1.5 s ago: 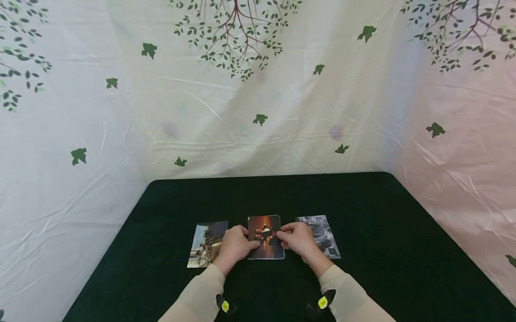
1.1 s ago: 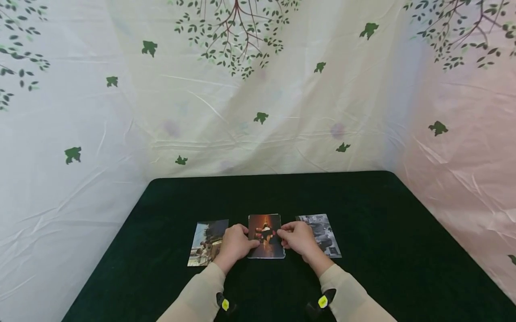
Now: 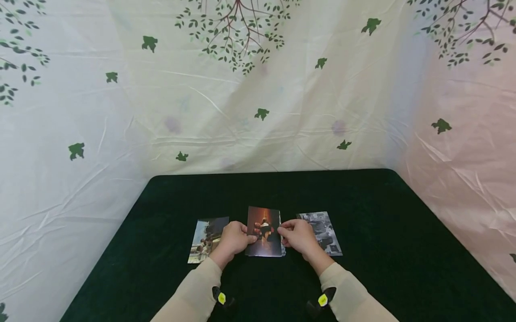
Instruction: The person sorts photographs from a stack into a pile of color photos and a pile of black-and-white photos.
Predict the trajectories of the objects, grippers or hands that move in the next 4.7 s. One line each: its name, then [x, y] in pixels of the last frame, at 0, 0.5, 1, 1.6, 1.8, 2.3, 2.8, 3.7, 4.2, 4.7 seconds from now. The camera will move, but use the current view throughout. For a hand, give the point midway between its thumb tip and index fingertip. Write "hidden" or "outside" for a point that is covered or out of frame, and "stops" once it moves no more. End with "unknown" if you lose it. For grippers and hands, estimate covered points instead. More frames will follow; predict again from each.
orange sunset color photo: [264, 232] [264, 231] [264, 230] [267, 226] [265, 222] [264, 221] [262, 221] [220, 230] [211, 231] [213, 236]
left hand: [254, 238] [253, 234] [253, 232] [252, 223] [250, 219] [248, 217] [245, 219] [202, 230] [194, 231] [198, 234]
right hand: [280, 228] [280, 228] [281, 226] [283, 219] [284, 217] [282, 217] [278, 217] [237, 227] [228, 228] [229, 234]

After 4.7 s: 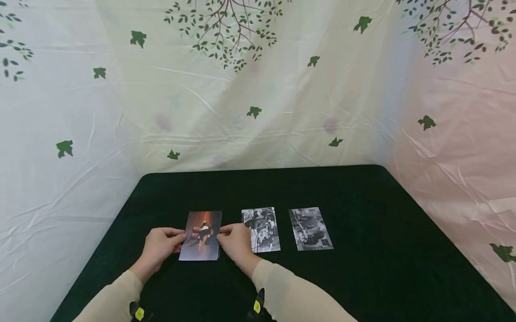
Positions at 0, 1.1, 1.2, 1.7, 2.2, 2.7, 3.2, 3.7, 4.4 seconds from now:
left hand: [186, 234] [188, 235] [189, 235] [188, 236] [189, 237] [188, 237] [195, 228] [238, 227] [245, 226]
right hand: [218, 234] [218, 232] [218, 232] [218, 233] [218, 232] [218, 233] [229, 222] [274, 220] [272, 228]

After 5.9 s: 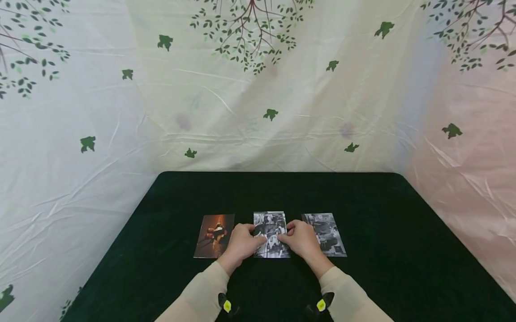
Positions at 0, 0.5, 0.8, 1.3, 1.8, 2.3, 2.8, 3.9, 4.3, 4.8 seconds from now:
black-and-white crowd scene photo: [271, 234] [271, 234] [271, 234] [271, 232] [273, 224] [270, 223] [270, 220] [300, 213] [317, 217] [327, 220]
left hand: [261, 232] [260, 232] [260, 232] [259, 227] [256, 219] [254, 216] [253, 215] [284, 210] [302, 213] [311, 216]
right hand: [283, 232] [284, 232] [284, 231] [284, 224] [288, 216] [287, 216] [287, 214] [317, 208] [333, 213] [342, 215]

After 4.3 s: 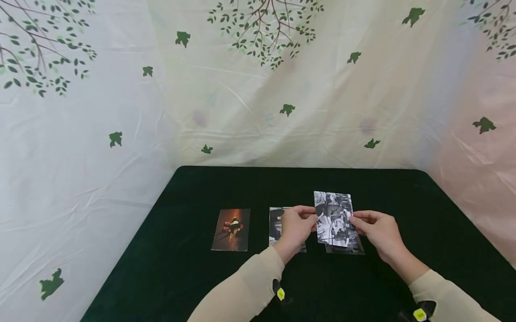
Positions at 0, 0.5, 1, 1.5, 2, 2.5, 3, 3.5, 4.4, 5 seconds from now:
black-and-white crowd scene photo: [335, 218] [344, 222] [345, 227] [341, 231] stops
left hand: [318, 213] [328, 217] [328, 220] [324, 226] [322, 230] [322, 230] [323, 231] [322, 231] [322, 232] [303, 218]
right hand: [352, 215] [362, 218] [362, 222] [357, 228] [355, 230] [355, 231] [355, 230] [355, 231] [355, 232] [358, 228]

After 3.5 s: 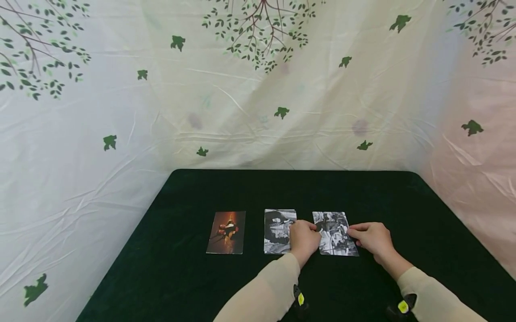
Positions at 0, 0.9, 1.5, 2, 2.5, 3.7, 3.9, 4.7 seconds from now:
left hand: [318, 231] [317, 232] [299, 219] [269, 216] [267, 224] [270, 232] [270, 232] [270, 227]
right hand: [349, 231] [349, 231] [352, 227] [320, 219] [298, 231] [296, 232] [296, 232] [299, 226]

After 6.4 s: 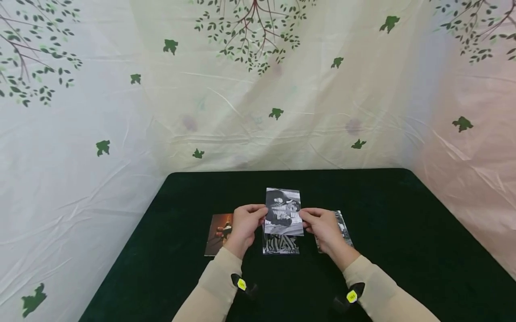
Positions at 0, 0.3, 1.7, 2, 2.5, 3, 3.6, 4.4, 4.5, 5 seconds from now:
black-and-white striped-top portrait photo: [284, 211] [295, 212] [330, 228] stops
left hand: [268, 208] [280, 209] [315, 225] [315, 228] [315, 230] [316, 231] [316, 230] [317, 230] [314, 227] [269, 220]
right hand: [302, 211] [313, 212] [346, 226] [346, 228] [346, 229] [346, 230] [346, 231] [348, 231] [349, 229] [322, 226]

